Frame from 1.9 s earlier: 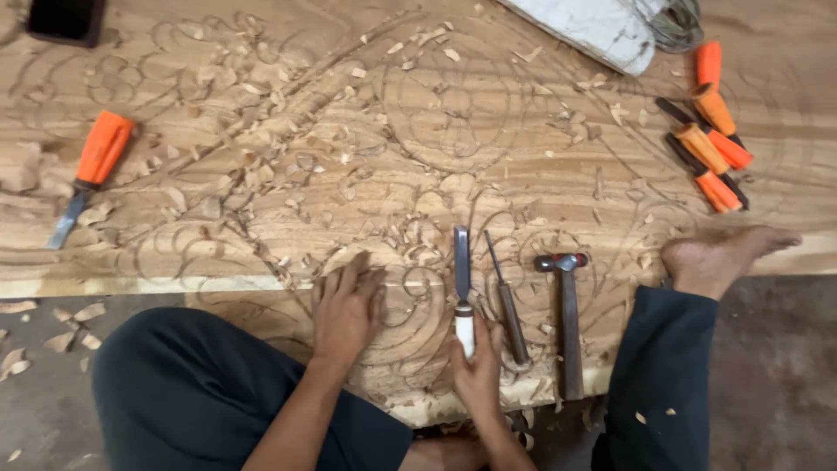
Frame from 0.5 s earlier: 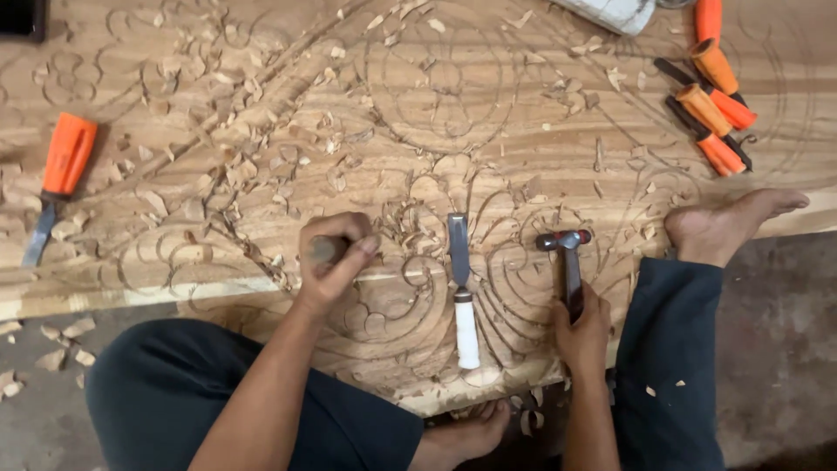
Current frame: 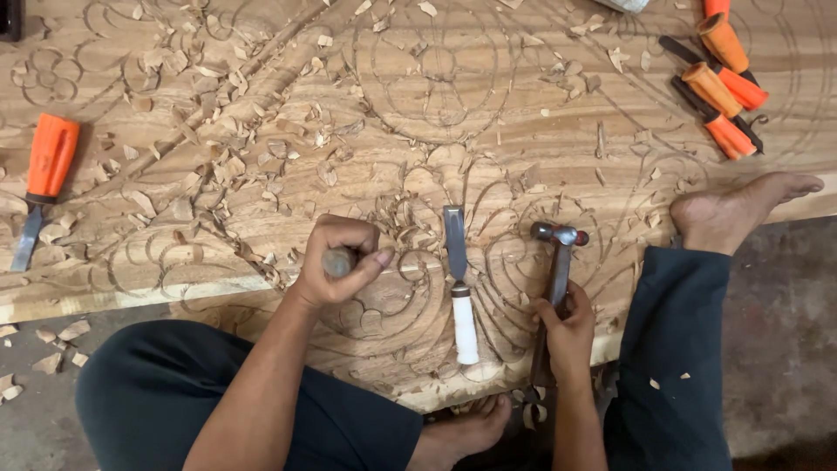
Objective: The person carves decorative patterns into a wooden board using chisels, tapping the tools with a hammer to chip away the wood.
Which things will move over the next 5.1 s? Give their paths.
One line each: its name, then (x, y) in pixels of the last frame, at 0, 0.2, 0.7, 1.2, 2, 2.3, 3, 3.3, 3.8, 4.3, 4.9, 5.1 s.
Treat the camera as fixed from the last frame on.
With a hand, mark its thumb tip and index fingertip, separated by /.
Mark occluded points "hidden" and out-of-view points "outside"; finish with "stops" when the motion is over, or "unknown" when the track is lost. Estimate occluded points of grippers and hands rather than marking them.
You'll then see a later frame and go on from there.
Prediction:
narrow gouge with brown wooden handle: (340, 262) (347, 265) (364, 282) (381, 272) (339, 262) (363, 294) (290, 266) (319, 263) (342, 286) (385, 281) (339, 244) (336, 252)
red ball-peen hammer: (556, 285) (564, 290) (574, 353) (453, 318) (500, 310) (502, 324) (483, 324) (504, 319) (497, 320) (444, 340) (519, 312) (514, 312)
left hand: (384, 253)/(348, 265) (389, 256)/(354, 267) (401, 261)/(371, 277) (413, 279)/(386, 275) (390, 252)/(358, 264) (403, 267)/(376, 283) (357, 246)/(348, 254) (369, 247)/(352, 263) (388, 257)/(369, 274) (410, 265)/(391, 269) (380, 236)/(372, 248) (383, 237)/(370, 255)
right hand: (538, 301)/(550, 281) (537, 312)/(572, 289) (533, 354)/(548, 336) (469, 334)/(482, 296) (484, 337)/(509, 290) (486, 345)/(504, 309) (479, 336)/(490, 310) (490, 339)/(507, 301) (484, 342)/(509, 296) (475, 343)/(473, 306) (501, 336)/(523, 289) (495, 338)/(518, 290)

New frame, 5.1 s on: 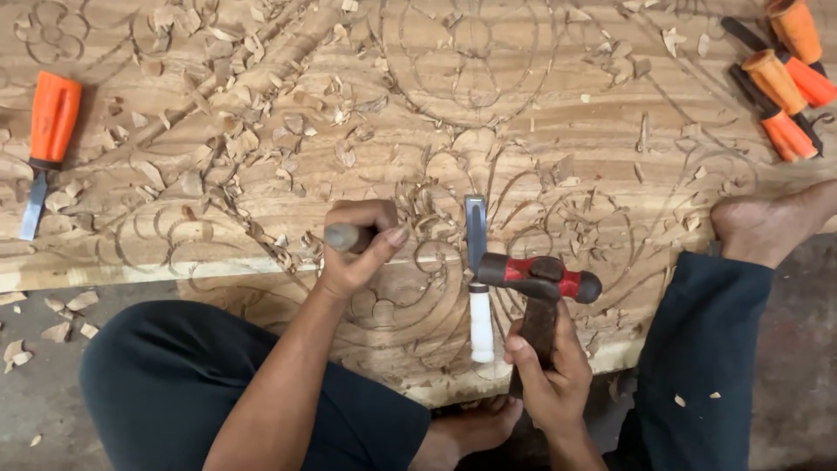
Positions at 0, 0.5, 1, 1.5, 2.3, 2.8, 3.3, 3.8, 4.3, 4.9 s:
narrow gouge with brown wooden handle: (349, 237) (355, 239) (380, 216) (382, 237) (470, 345) (416, 342) (415, 343) (408, 346) (414, 342) (415, 338)
red ball-peen hammer: (538, 315) (531, 316) (576, 328) (466, 270) (584, 306) stops
left hand: (402, 229)/(387, 247) (407, 232)/(383, 253) (423, 221)/(404, 245) (416, 232)/(410, 231) (425, 379)/(471, 365) (412, 284)/(420, 299) (412, 278)/(423, 285) (399, 285)/(410, 293) (409, 277)/(418, 294) (405, 280)/(412, 295)
right hand: (514, 340)/(544, 291) (508, 341)/(536, 293) (540, 345)/(549, 327) (480, 303)/(495, 253) (474, 344)/(467, 317) (422, 327)/(419, 294) (421, 321)/(420, 290) (408, 338)/(411, 294) (419, 321)/(417, 290) (418, 328)/(415, 293)

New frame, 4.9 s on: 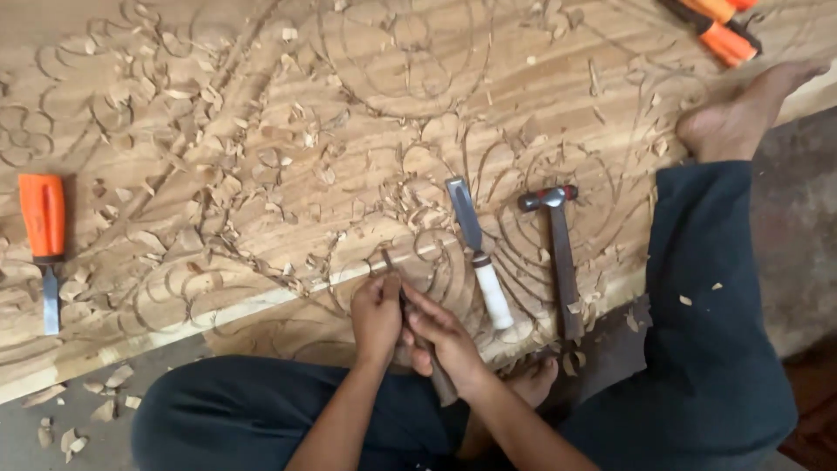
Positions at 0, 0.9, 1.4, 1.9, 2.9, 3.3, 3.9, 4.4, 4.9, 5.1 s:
narrow gouge with brown wooden handle: (416, 330) (423, 320) (407, 321) (417, 329) (404, 325) (406, 333) (425, 334) (441, 323) (445, 346) (380, 271)
left hand: (392, 280)/(404, 292) (397, 272)/(410, 282) (373, 280)/(389, 284) (391, 271)/(400, 285) (385, 270)/(394, 284) (384, 275)/(391, 286) (390, 284)/(402, 294) (386, 306)/(368, 295) (423, 343)/(456, 308) (377, 283)/(379, 253)
right hand: (415, 319)/(405, 289) (423, 310)/(410, 281) (402, 328)/(388, 288) (418, 310)/(404, 284) (397, 314)/(394, 278) (401, 320)/(396, 287) (417, 329)/(406, 291) (434, 330)/(433, 285) (435, 306)/(411, 283) (396, 289)/(365, 271)

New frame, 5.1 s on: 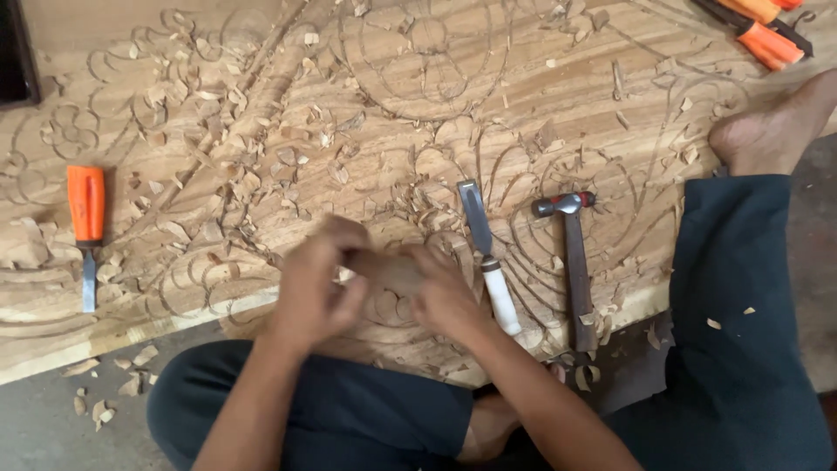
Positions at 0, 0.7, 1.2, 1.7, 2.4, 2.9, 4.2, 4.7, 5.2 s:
narrow gouge with brown wooden handle: (379, 267) (373, 214) (382, 271) (326, 230) (397, 306) (284, 259) (384, 291) (351, 261) (390, 281)
left hand: (377, 279)/(379, 249) (401, 218)/(385, 225) (407, 251)/(392, 261) (366, 230)/(350, 233) (416, 289)/(393, 290) (348, 235)/(339, 258) (414, 268)/(396, 273) (387, 255)/(376, 263) (419, 279)/(398, 284)
right hand: (402, 285)/(372, 265) (396, 275)/(387, 260) (372, 247)/(353, 220) (460, 235)/(441, 220) (463, 279)/(439, 264) (445, 216)/(438, 199) (336, 270)/(334, 231) (466, 238)/(447, 224) (449, 262)/(440, 252)

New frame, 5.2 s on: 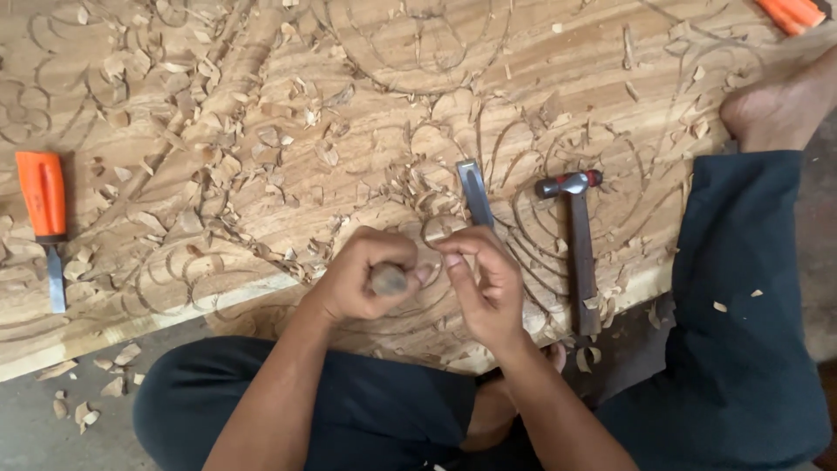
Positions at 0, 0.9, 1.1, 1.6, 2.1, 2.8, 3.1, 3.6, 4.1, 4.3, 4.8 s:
narrow gouge with brown wooden handle: (387, 279) (282, 252) (298, 248) (326, 249) (358, 248) (403, 258) (396, 236) (395, 259) (465, 272) (478, 280) (557, 306)
left hand: (419, 275)/(396, 281) (327, 216)/(314, 240) (350, 212)/(330, 239) (372, 212)/(345, 238) (392, 215)/(361, 235) (422, 232)/(392, 245) (408, 237)/(399, 230) (448, 258)/(418, 245) (497, 267)/(471, 273) (510, 272)/(479, 276) (551, 291)/(536, 301)
right hand: (450, 256)/(441, 247) (421, 277)/(382, 251) (422, 291)/(403, 282) (428, 299)/(401, 276) (395, 301)/(395, 257) (436, 298)/(444, 272) (437, 303)/(443, 269) (466, 307)/(459, 296) (512, 314)/(504, 302) (520, 312)/(512, 302) (619, 384)/(622, 331)

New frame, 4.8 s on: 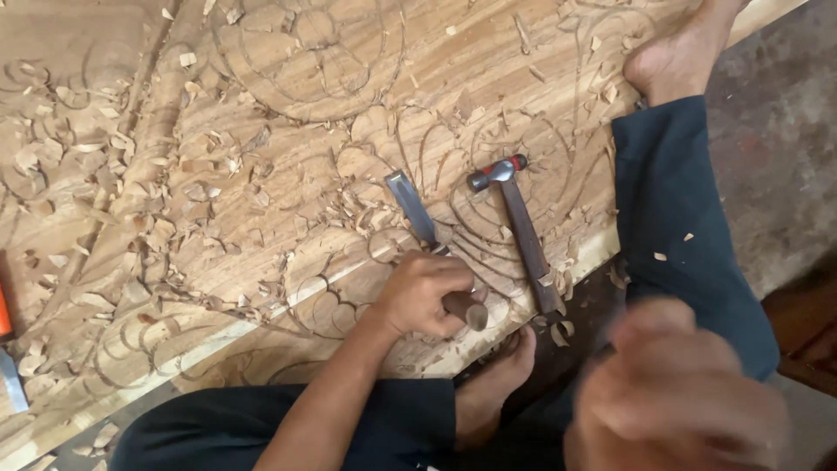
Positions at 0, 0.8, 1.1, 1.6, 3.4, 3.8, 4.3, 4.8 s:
narrow gouge with brown wooden handle: (458, 304) (430, 309) (428, 351) (417, 350) (94, 319) (94, 319) (94, 319) hidden
left hand: (466, 288)/(457, 299) (468, 403)/(500, 398) (406, 321)/(411, 311) (398, 306)/(404, 308) (273, 232)/(272, 212) (283, 200)/(285, 181) (310, 197)/(309, 179) (351, 217)/(354, 199)
right hand: (521, 366)/(518, 314) (491, 311)/(455, 309) (430, 350)/(421, 321) (419, 353)/(415, 319) outside (526, 143)/(535, 140) (744, 109)/(758, 119) outside

